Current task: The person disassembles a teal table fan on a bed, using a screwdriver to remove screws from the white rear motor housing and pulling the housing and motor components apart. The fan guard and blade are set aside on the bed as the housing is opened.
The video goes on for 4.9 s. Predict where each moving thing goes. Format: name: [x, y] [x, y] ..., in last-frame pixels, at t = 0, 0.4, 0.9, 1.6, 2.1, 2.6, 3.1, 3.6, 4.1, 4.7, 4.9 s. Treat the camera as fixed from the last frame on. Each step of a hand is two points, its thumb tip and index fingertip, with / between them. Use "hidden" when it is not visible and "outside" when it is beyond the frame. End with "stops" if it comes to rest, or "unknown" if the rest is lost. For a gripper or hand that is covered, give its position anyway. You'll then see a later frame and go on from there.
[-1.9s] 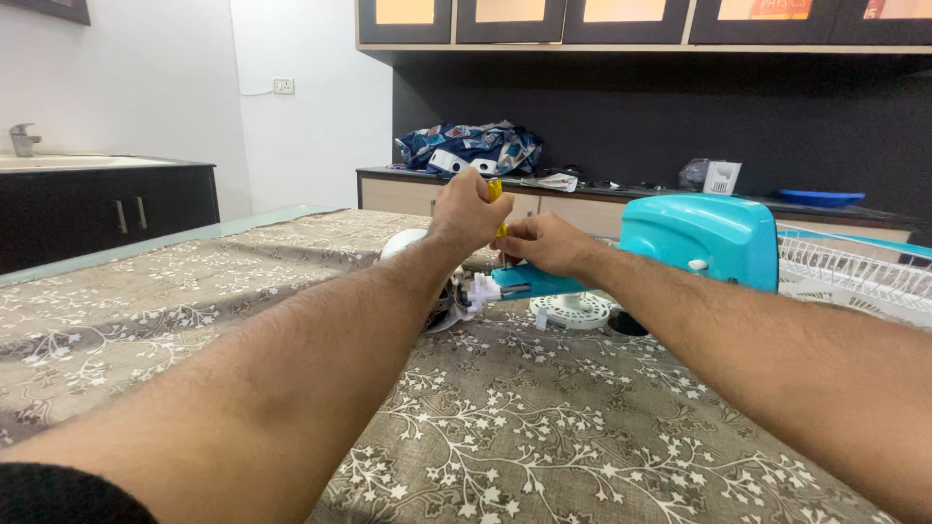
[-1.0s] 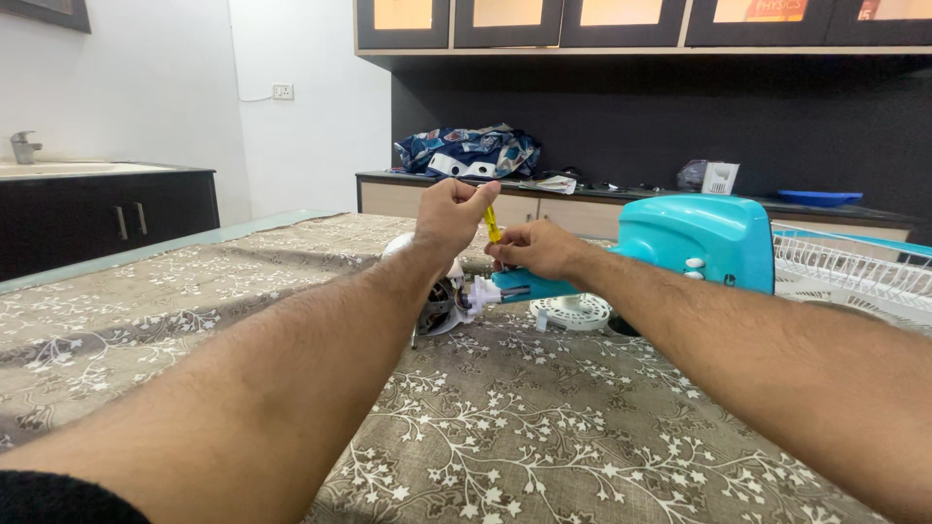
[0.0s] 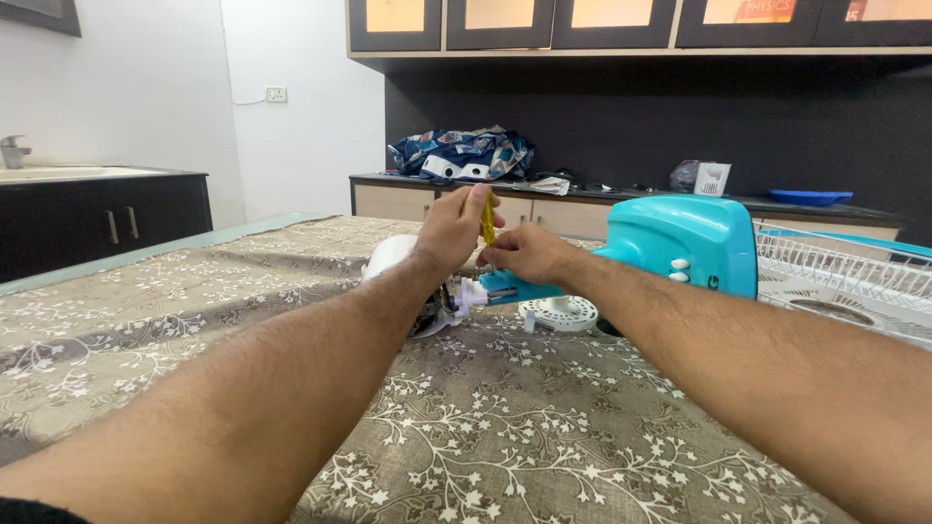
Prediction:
yellow screwdriver: [488, 227] [495, 226] [500, 219] [571, 298] [583, 300] [611, 331] [560, 204] [506, 223] stops
teal fan base with neck: [663, 247] [663, 247] [663, 247] [666, 266] [664, 262] [707, 286] [716, 281] stops
fan motor in white housing: [415, 284] [415, 284] [415, 284] [409, 267] [401, 274] [395, 275] [419, 310] stops
left hand: [481, 184]/[496, 204] [492, 188]/[497, 210] [509, 220]/[489, 223] [475, 321]/[477, 288] [478, 300]/[472, 290] [500, 333]/[470, 300] [537, 213]/[531, 195] [525, 198]/[494, 208] [516, 201]/[495, 214] [509, 191]/[510, 195] [506, 192]/[506, 196]
right hand: [486, 255]/[483, 265] [487, 255]/[485, 266] [484, 257]/[489, 271] [554, 296]/[586, 245] [577, 282]/[597, 263] [583, 314]/[630, 296] [525, 243]/[538, 251] [489, 236]/[497, 253] stops

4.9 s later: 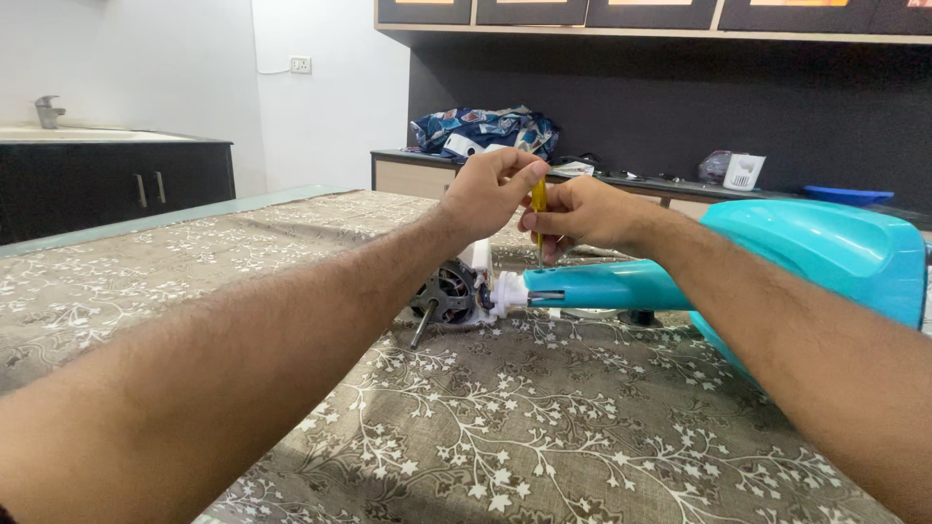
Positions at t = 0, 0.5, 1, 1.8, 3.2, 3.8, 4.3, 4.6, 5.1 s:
yellow screwdriver: [539, 208] [532, 208] [533, 205] [530, 209] [522, 217] [528, 208] stops
left hand: [541, 169]/[540, 173] [541, 172]/[519, 179] [539, 158]/[540, 166] [542, 174]/[519, 180] [531, 156]/[544, 167] [542, 176]/[510, 184] [552, 151]/[551, 163] [548, 149]/[551, 156] [543, 176]/[506, 188]
right hand: [524, 220]/[531, 236] [527, 221]/[530, 236] [530, 220]/[523, 236] [526, 225]/[515, 240] [527, 219]/[519, 238] [525, 226]/[518, 242] stops

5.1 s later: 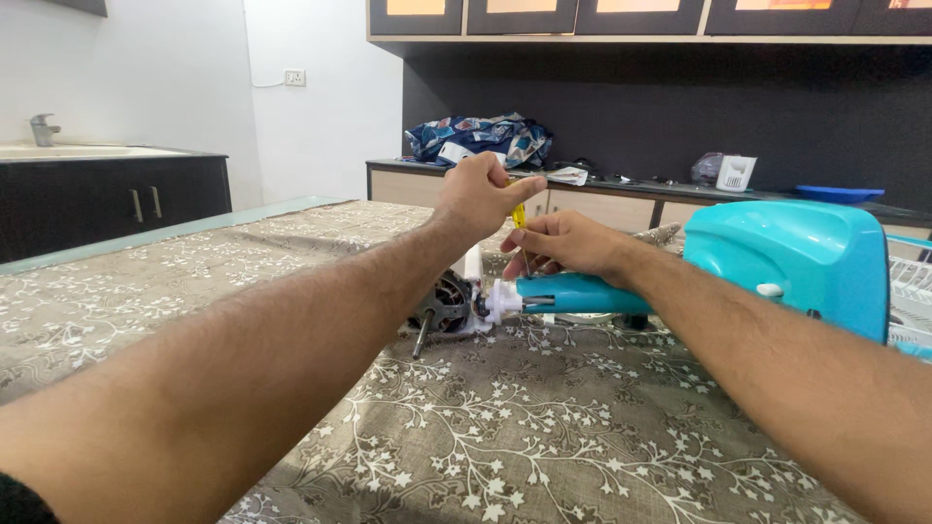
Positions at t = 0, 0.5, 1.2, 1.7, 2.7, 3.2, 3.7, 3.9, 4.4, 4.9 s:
yellow screwdriver: [520, 220] [520, 216] [532, 213] [514, 215] [514, 216] [521, 216] [552, 185] [549, 188] [549, 209] [548, 202]
left hand: [532, 185]/[496, 197] [541, 160]/[541, 173] [522, 180]/[539, 168] [521, 163]/[520, 182] [524, 159]/[518, 193] [529, 178]/[510, 194] [549, 345]/[537, 350] [520, 347]/[516, 345] [558, 358]/[527, 361] [551, 347]/[540, 336]
right hand: [515, 234]/[504, 252] [513, 232]/[503, 254] [515, 229]/[505, 254] [514, 231]/[505, 249] [514, 229]/[506, 251] [515, 234]/[508, 254] [546, 209]/[540, 216] [538, 204]/[547, 221] [533, 216]/[550, 231] [533, 212]/[551, 233]

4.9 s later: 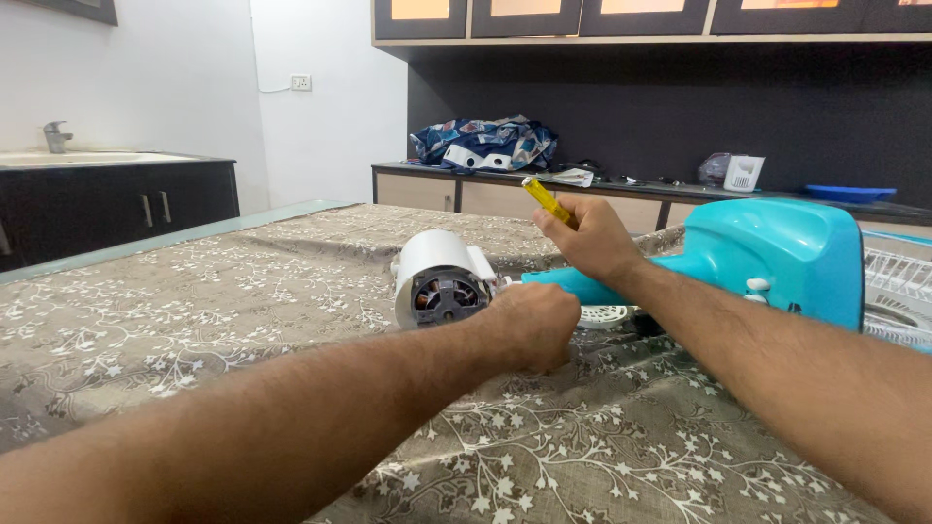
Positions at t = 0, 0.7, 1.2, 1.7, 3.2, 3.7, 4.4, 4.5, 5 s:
yellow screwdriver: [552, 205] [579, 183] [569, 187] [586, 177] [584, 333] [574, 328] [564, 316] stops
left hand: [556, 350]/[545, 340] [501, 230]/[493, 227] [345, 305]/[335, 293] [488, 241]/[475, 240] [522, 305]/[524, 270] [520, 303]/[525, 265] [518, 299]/[525, 268] stops
right hand: [537, 215]/[555, 236] [563, 195]/[558, 217] [553, 201]/[551, 223] [567, 188]/[556, 215] [567, 350]/[548, 309] [575, 344]/[552, 321] [568, 326]/[572, 327] stops

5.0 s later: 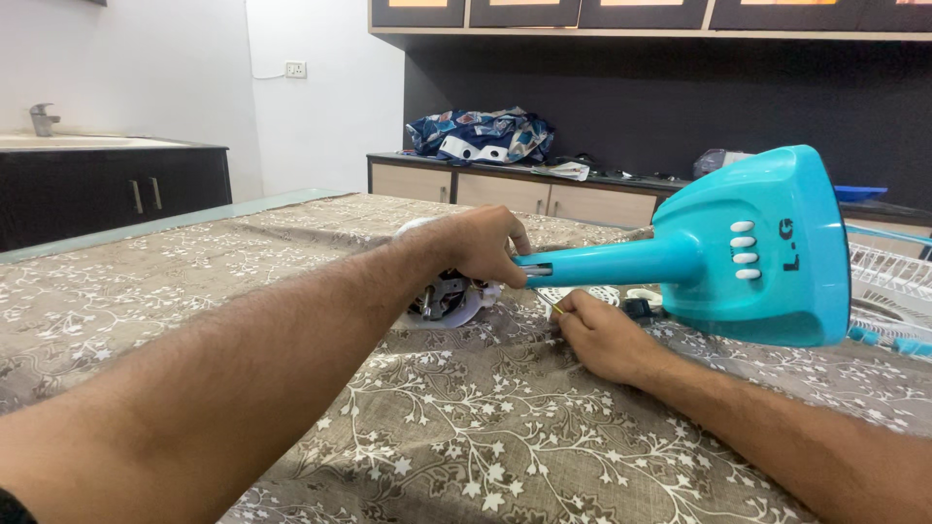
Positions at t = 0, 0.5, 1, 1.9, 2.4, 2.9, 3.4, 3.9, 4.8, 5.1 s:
yellow screwdriver: [556, 309] [557, 309] [552, 305] [552, 286] [551, 286] [549, 288] [552, 291] [555, 294] [629, 328] [616, 327]
teal fan base with neck: [711, 255] [712, 252] [711, 251] [699, 232] [697, 230] [691, 229] [689, 227] [694, 231] [720, 260] [720, 260]
left hand: [511, 286]/[518, 261] [512, 287]/[520, 262] [513, 283]/[524, 260] [514, 261]/[523, 244] [511, 263]/[523, 245] [511, 260]/[521, 244] [518, 278]/[530, 250] [532, 244]/[533, 240] [548, 227]/[543, 229] [514, 216]/[521, 196]
right hand: [560, 316]/[563, 321] [564, 314]/[561, 320] [554, 313]/[558, 324] [548, 291]/[554, 305] [552, 296]/[555, 308] [550, 294]/[553, 306] [545, 293]/[553, 300] [551, 299]/[557, 310] [583, 318]/[579, 333] [571, 314]/[569, 328]

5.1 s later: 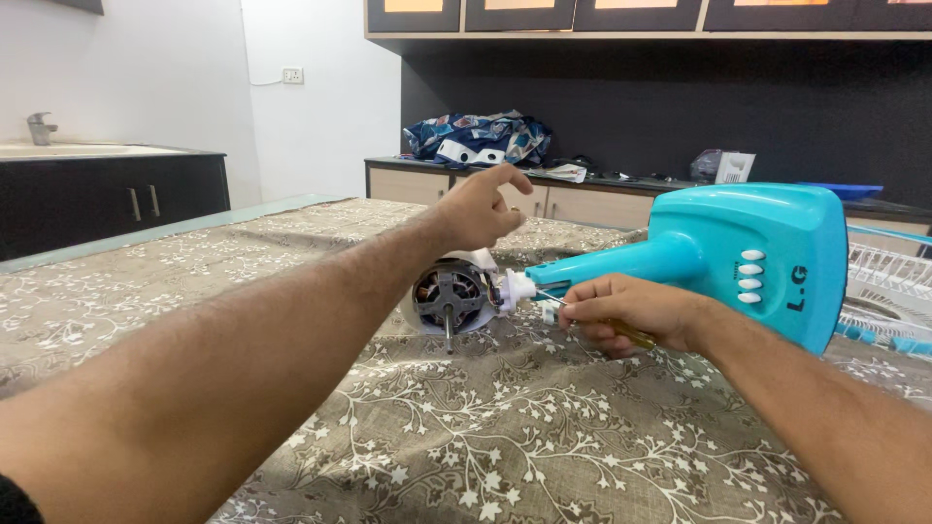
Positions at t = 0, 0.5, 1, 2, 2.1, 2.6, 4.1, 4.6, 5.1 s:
yellow screwdriver: [615, 326] [612, 332] [609, 330] [648, 328] [658, 324] [668, 340] [536, 295] [536, 298] [546, 292]
teal fan base with neck: [717, 258] [717, 258] [717, 258] [737, 262] [752, 262] [740, 264] [743, 273] stops
fan motor in white housing: [450, 293] [450, 293] [450, 293] [452, 284] [450, 285] [454, 293] [452, 282] [449, 278] [457, 275]
left hand: [511, 217]/[518, 198] [354, 271]/[349, 278] [339, 278]/[330, 280] [528, 292]/[523, 255] [528, 287]/[525, 242] [544, 262]/[522, 259] [474, 253]/[426, 252] [457, 249]/[433, 227] [468, 233]/[456, 239]
right hand: [569, 314]/[568, 329] [566, 318]/[565, 336] [570, 316]/[571, 331] [651, 241]/[637, 262] [661, 238]/[641, 261] [648, 251]/[639, 273] [500, 321]/[501, 288] [495, 324]/[501, 282] [503, 310]/[511, 265]

